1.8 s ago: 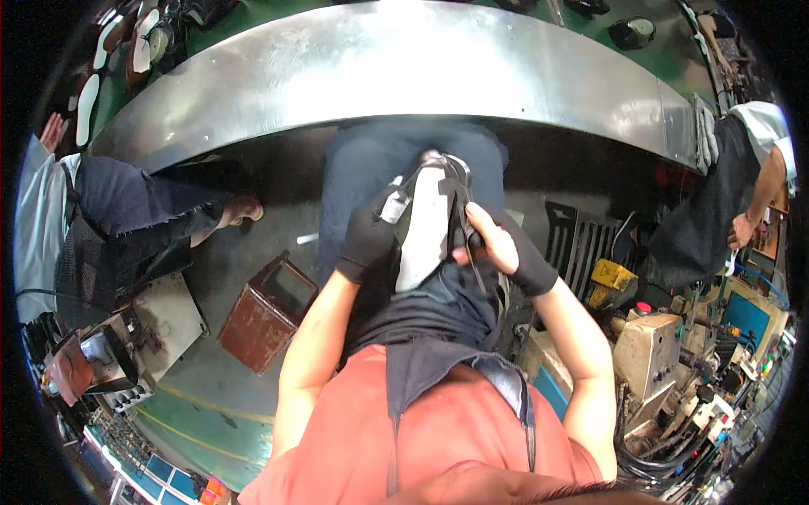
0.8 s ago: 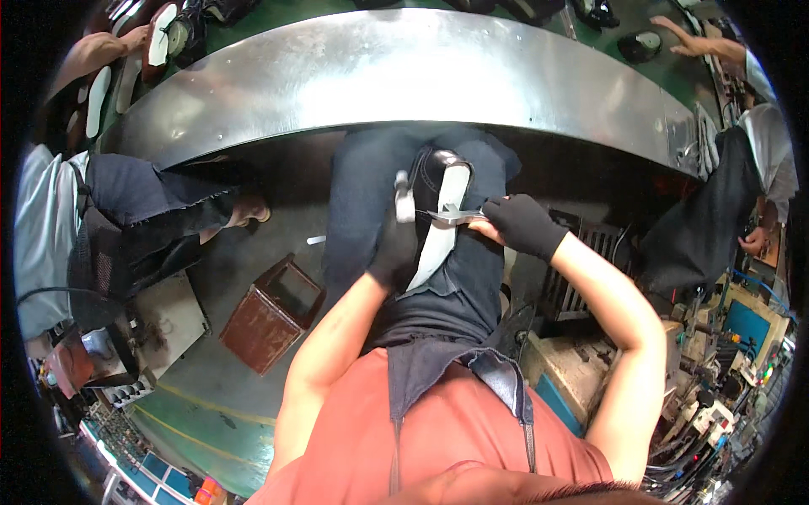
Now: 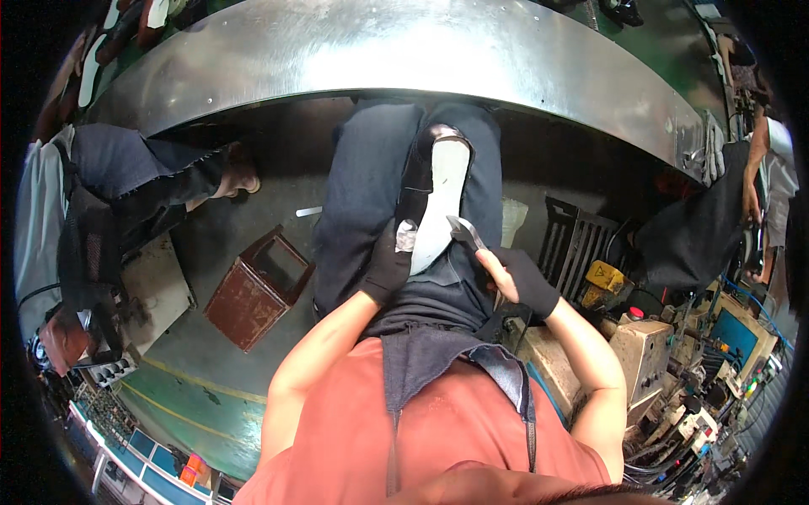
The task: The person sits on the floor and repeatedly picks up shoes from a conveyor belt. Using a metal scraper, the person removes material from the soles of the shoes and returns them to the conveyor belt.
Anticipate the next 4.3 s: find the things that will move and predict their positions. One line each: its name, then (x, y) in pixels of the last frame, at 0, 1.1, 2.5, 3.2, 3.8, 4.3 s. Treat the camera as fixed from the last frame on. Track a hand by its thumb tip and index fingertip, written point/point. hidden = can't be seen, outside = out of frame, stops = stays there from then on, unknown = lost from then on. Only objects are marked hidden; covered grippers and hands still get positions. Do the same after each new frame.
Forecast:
metal lasting pliers (scraper tool): (469, 237) (466, 234) (474, 222) (485, 232) (466, 232) (466, 233)
black shoe with white sole: (437, 202) (461, 186) (445, 173) (430, 184) outside outside
left hand: (415, 235)/(409, 220) (435, 243)/(417, 198) (430, 194)/(421, 165) (438, 220)/(428, 180) outside (576, 11)/outside
right hand: (478, 258)/(484, 271) (481, 251)/(492, 248) (496, 244)/(507, 243) (490, 257)/(485, 273) (472, 254)/(469, 272) (476, 253)/(467, 265)

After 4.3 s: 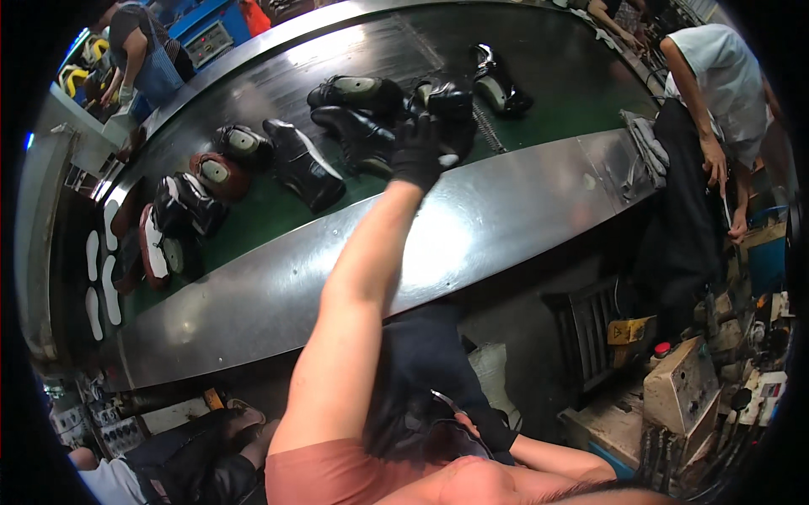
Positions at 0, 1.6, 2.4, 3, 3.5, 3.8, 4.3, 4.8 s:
metal lasting pliers (scraper tool): (446, 403) (442, 404) (416, 395) (399, 392) hidden hidden hidden hidden
black shoe with white sole: (449, 139) (440, 126) (375, 403) (373, 412) (387, 456) (395, 458) (384, 454) (387, 457)
left hand: (451, 154)/(435, 116) (435, 155)/(431, 143) (355, 358)/(384, 360) (341, 380)/(390, 373) (365, 463)/(381, 422) (373, 458)/(392, 424) (403, 463)/(377, 430) (408, 462)/(381, 443)
right hand: (456, 417)/(458, 424) (458, 418)/(450, 421) (433, 419)/(430, 432) (408, 415)/(411, 419) (435, 477)/(438, 465) (465, 479)/(462, 461) (459, 470)/(452, 456) (466, 473)/(458, 458)

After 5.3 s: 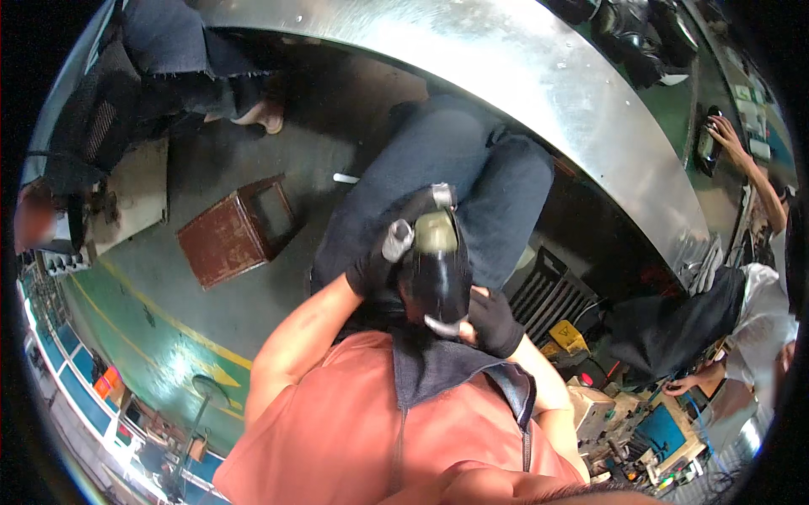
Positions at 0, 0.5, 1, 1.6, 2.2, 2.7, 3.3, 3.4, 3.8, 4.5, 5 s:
metal lasting pliers (scraper tool): (445, 327) (510, 219) (499, 234) (485, 251) (523, 279) (478, 258) (474, 253) (426, 283) (497, 246) (451, 263) (475, 257)
black shoe with white sole: (435, 265) (460, 211) (470, 204) (460, 213) (416, 225) (491, 214) (475, 186) (471, 190) (487, 210) (483, 202) (480, 207)
left hand: (433, 242)/(449, 198) (466, 226)/(454, 175) (478, 186)/(478, 173) (443, 261)/(437, 231) (406, 248)/(406, 175) (457, 257)/(452, 205) (456, 210)/(444, 168) (458, 217)/(455, 184) (480, 192)/(483, 191) (469, 203)/(482, 187) (486, 222)/(485, 175)
right hand: (449, 332)/(454, 306) (515, 226)/(503, 243) (512, 242)/(519, 260) (489, 274)/(491, 283) (520, 304)/(517, 311) (491, 279)/(503, 281) (486, 277)/(506, 282) (476, 283)/(495, 278) (508, 272)/(516, 284) (455, 297)/(481, 287) (509, 290)/(521, 285)

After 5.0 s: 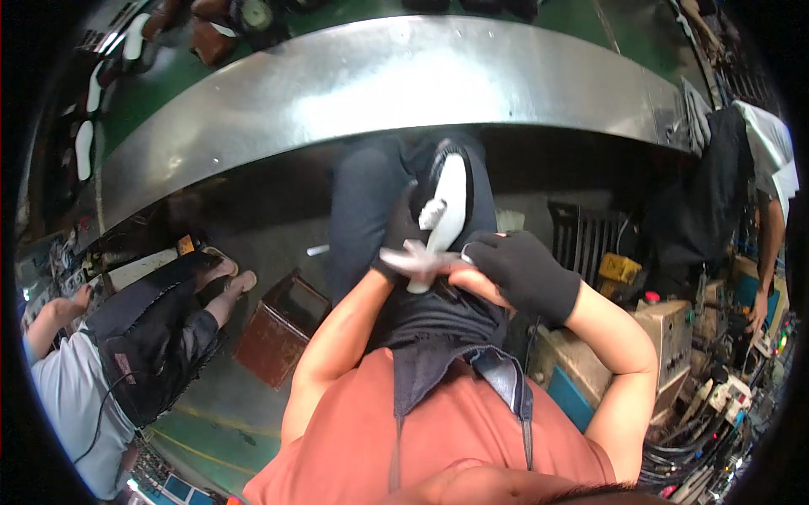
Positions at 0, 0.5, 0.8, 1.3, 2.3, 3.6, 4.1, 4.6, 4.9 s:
metal lasting pliers (scraper tool): (423, 263) (472, 243) (459, 235) (470, 231) (473, 249) (425, 210) (429, 225) (453, 358) (453, 351)
black shoe with white sole: (442, 212) (298, 174) (135, 71) (194, 31) (194, 31) (194, 31) (194, 31) (194, 31) hidden
black shoe with white sole: hidden outside outside outside (423, 221) (412, 208) (426, 212) (426, 271) (421, 273)
left hand: (442, 224)/(421, 186) (284, 172)/(292, 169) (147, 49)/(150, 41) (528, 6)/outside (423, 177)/(420, 170) (403, 145)/(426, 144) (402, 172)/(435, 169) (426, 250)/(449, 258) (372, 236)/(418, 226)
right hand: (468, 274)/(483, 262) (473, 260)/(463, 281) (467, 252)/(459, 275) (478, 245)/(467, 270) (485, 270)/(470, 292) (428, 236)/(421, 244) (425, 267)/(424, 275) (455, 361)/(460, 342) (451, 350)/(453, 329)

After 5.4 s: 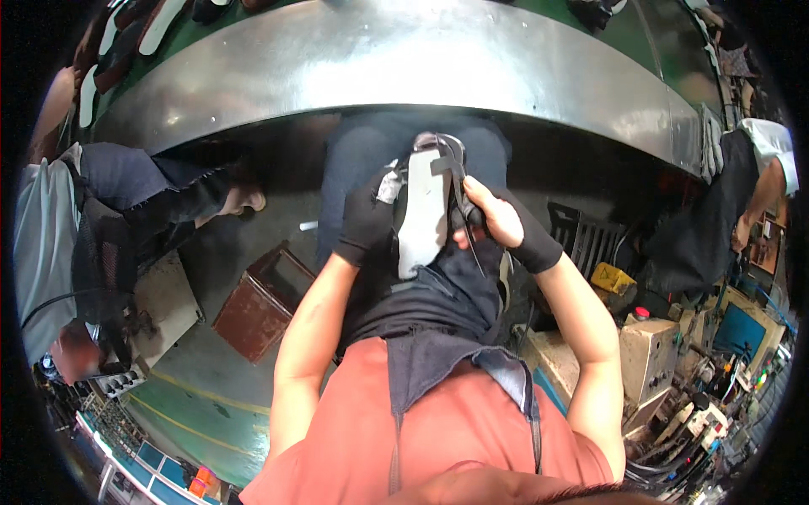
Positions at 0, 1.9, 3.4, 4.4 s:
metal lasting pliers (scraper tool): (454, 183) (467, 220) (436, 231) (387, 308)
black shoe with white sole: (427, 208) (422, 214) (427, 185) (442, 186)
left hand: (411, 192)/(397, 165) (414, 286)/(387, 226) (404, 196)/(423, 190) (442, 238)/(418, 173)
right hand: (468, 178)/(444, 207) (476, 241)/(482, 245) (451, 251)/(468, 247) (431, 300)/(438, 284)

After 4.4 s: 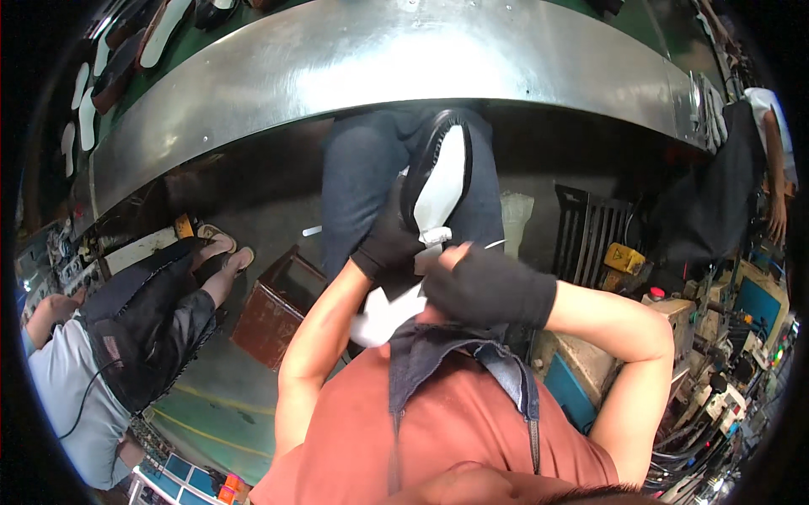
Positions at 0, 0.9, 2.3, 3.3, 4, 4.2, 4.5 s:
metal lasting pliers (scraper tool): (392, 312) (477, 228) (475, 222) (425, 206) (445, 344) (447, 291) (446, 190)
black shoe with white sole: (437, 183) (180, 55) outside hidden hidden hidden hidden
black shoe with white sole: hidden outside (415, 210) (417, 212) (414, 281) (423, 281) (421, 189)
left hand: (446, 234)/(415, 169) (171, 52)/(170, 42) (403, 166)/(407, 157) (399, 138)/(436, 156) (375, 300)/(413, 231) (385, 286)/(421, 228) (386, 174)/(402, 168)
right hand: (437, 301)/(442, 284) (480, 240)/(472, 265) (484, 245)/(466, 268) (438, 231)/(424, 237) (444, 309)/(441, 304) (450, 316)/(443, 306) (461, 205)/(447, 241)

